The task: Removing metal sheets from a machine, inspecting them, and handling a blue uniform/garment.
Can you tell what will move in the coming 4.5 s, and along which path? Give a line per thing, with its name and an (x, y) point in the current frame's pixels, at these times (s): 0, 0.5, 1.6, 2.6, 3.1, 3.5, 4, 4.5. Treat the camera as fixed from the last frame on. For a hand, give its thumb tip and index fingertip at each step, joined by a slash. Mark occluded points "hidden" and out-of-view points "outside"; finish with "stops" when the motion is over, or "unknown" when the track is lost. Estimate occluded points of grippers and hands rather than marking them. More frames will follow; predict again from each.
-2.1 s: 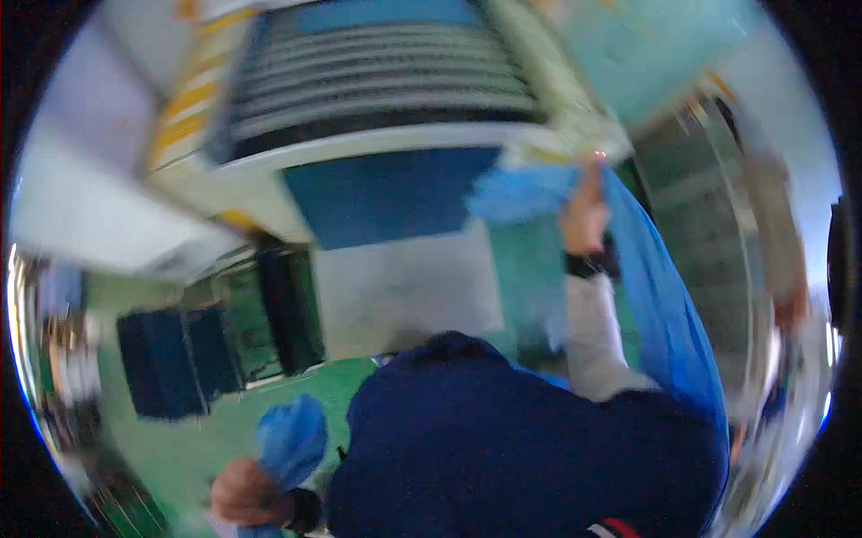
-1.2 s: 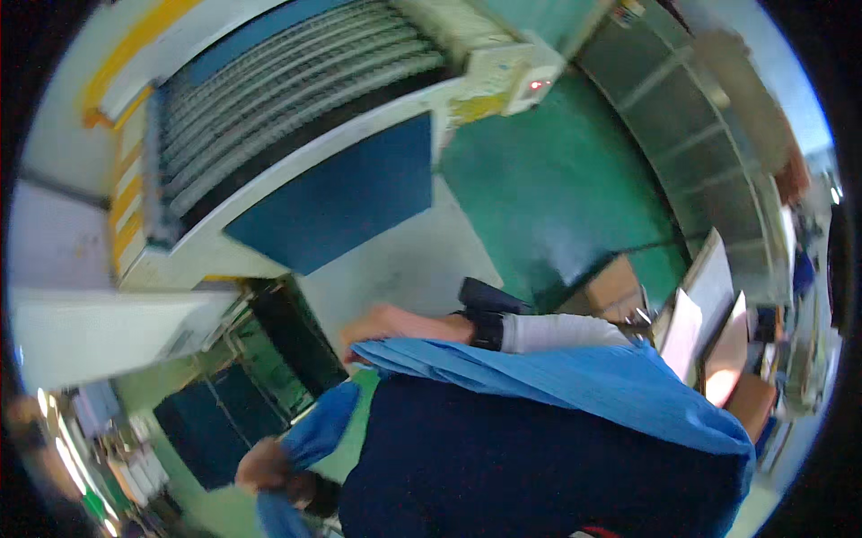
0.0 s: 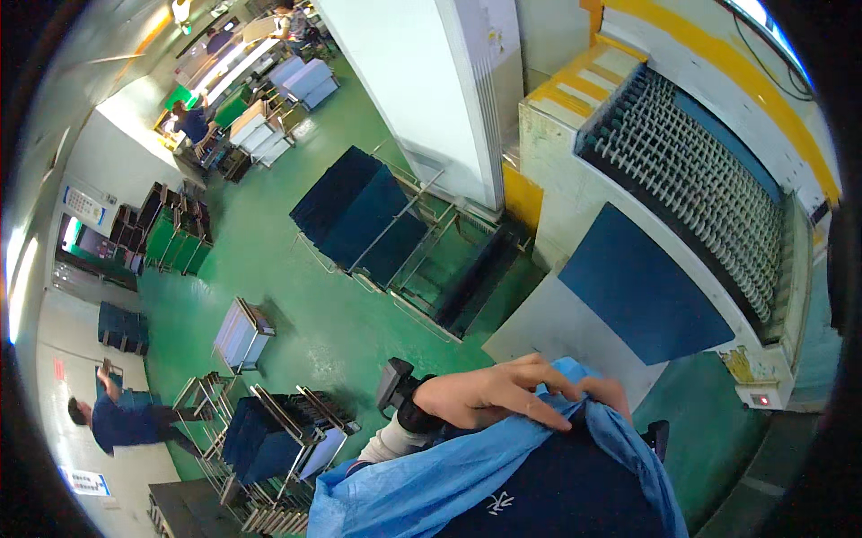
light blue garment: (512, 441) (446, 378) (500, 457) (574, 429) (578, 429) (571, 423) (570, 426) (578, 441)
left hand: (531, 425)/(565, 427) (366, 400)/(406, 392) (583, 450)/(599, 444) (534, 462)/(547, 452) (545, 430)/(558, 416) (542, 420)/(556, 410) (561, 420)/(577, 405) (565, 442)/(571, 435)
right hand: (577, 407)/(569, 400) (754, 446)/(733, 429) (547, 395)/(536, 399) (681, 380)/(652, 405) (651, 399)/(626, 411) (594, 437)/(572, 422) (534, 436)/(517, 402) (548, 442)/(532, 433)

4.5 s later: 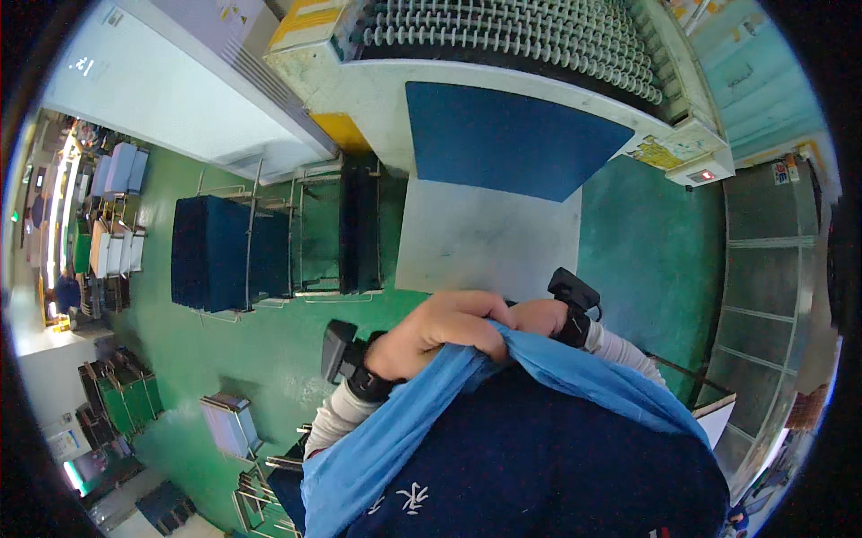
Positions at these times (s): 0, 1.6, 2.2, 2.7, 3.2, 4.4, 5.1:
light blue garment: (519, 347) (475, 366) (508, 309) (518, 317) (510, 317) (561, 292) (554, 284)
left hand: (487, 378)/(495, 359) (485, 289)/(503, 284) (498, 307)/(508, 288) (503, 322)/(518, 303) (511, 313)/(514, 297) (554, 301)/(555, 277) (533, 303)/(520, 273)
right hand: (494, 358)/(474, 357) (428, 336)/(419, 331) (552, 239)/(525, 252) (590, 244)/(574, 270) (625, 319)/(619, 323) (502, 271)/(468, 268) (536, 287)/(503, 292)

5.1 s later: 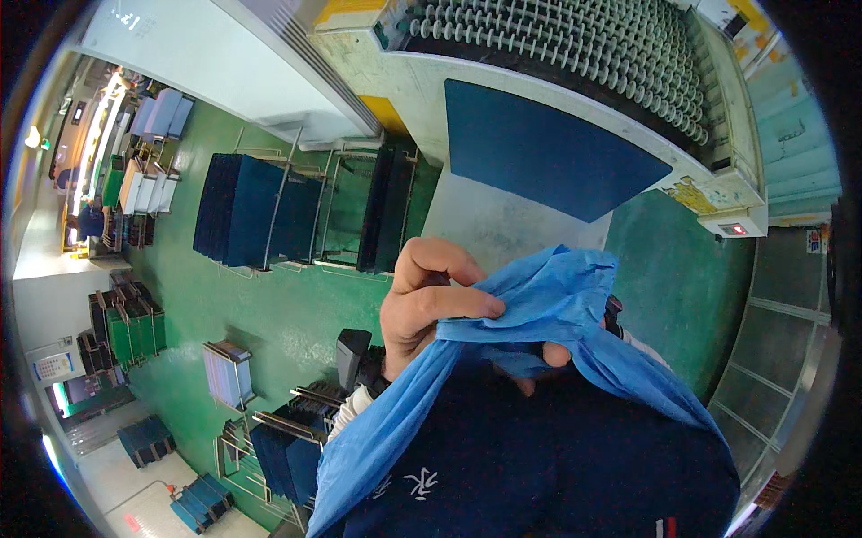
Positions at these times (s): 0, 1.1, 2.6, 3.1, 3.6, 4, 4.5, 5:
light blue garment: (539, 316) (524, 321) (525, 309) (486, 304) (369, 282) (436, 340) (528, 357) (546, 383)
left hand: (507, 333)/(498, 302) (486, 347)/(482, 325) (501, 365)/(516, 302) (400, 351)/(452, 315) (290, 304)/(340, 270) (480, 321)/(483, 274) (528, 383)/(576, 336) (528, 400)/(576, 361)
right hand: (525, 313)/(494, 309) (629, 399)/(507, 377) (537, 268)/(526, 261) (598, 248)/(562, 214) (742, 170)/(724, 164) (488, 302)/(473, 296) (505, 278)/(472, 236) (467, 360)/(430, 316)

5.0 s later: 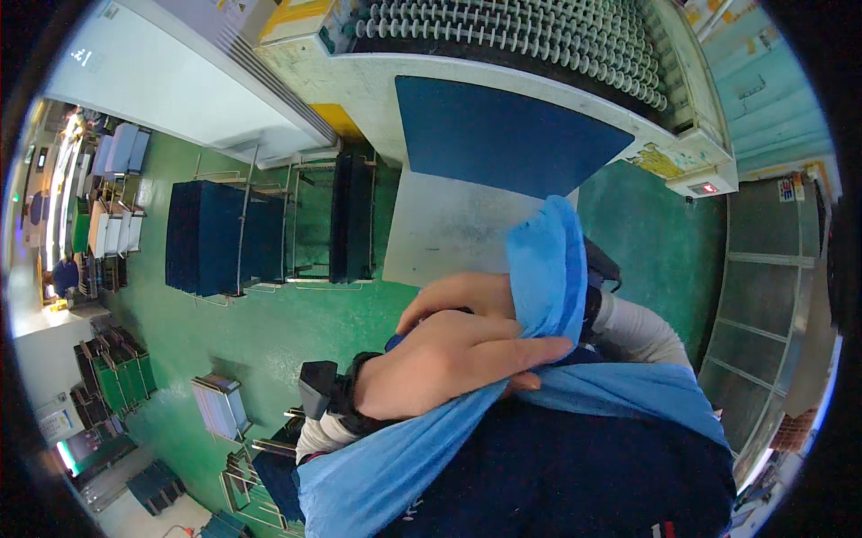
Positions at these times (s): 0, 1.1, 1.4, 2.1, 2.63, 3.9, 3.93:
light blue garment: (539, 370) (535, 368) (541, 365) (534, 355) (503, 356) (478, 372) (482, 368)
blue metal sheet: (501, 134) (501, 134) (500, 128) (510, 131) (486, 144) (532, 18) (533, 12)
left hand: (523, 389)/(566, 342) (517, 386)/(548, 357) (511, 379)/(533, 350) (496, 366)/(518, 338) (475, 367)/(501, 341) (461, 377)/(489, 362) (457, 371)/(484, 357)
right hand: (453, 358)/(409, 319) (539, 120)/(537, 102) (535, 132)/(533, 107) (531, 122)/(531, 108) (518, 141)/(526, 133) (601, 124)/(606, 112) (597, 107)/(601, 98)

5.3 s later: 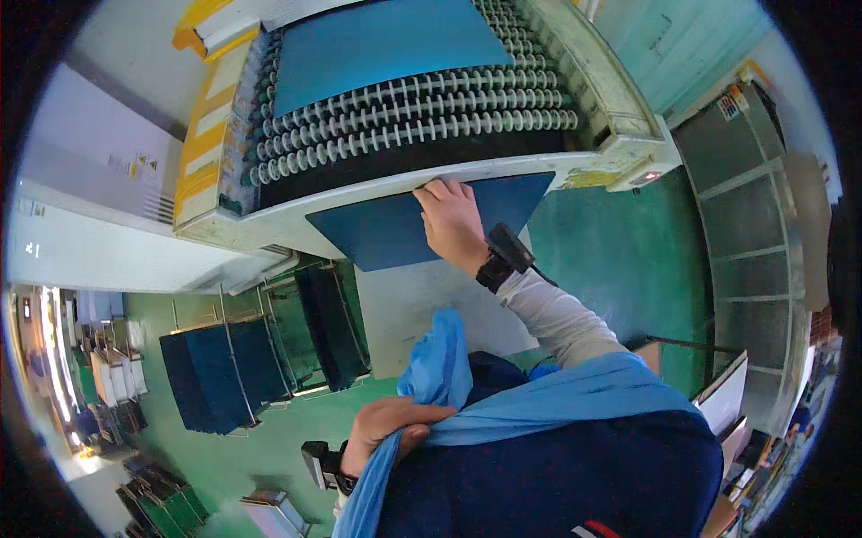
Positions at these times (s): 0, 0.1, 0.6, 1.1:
light blue garment: (465, 420) (468, 424) (468, 445) (462, 472)
blue metal sheet: (411, 226) (412, 227) (416, 237) (411, 262)
left hand: (429, 433)/(444, 409) (430, 439)/(444, 413) (431, 460)/(443, 436) (434, 483)/(446, 461)
right hand: (428, 214)/(418, 191) (428, 217)/(418, 194) (428, 226)/(419, 210) (425, 253)/(420, 246)

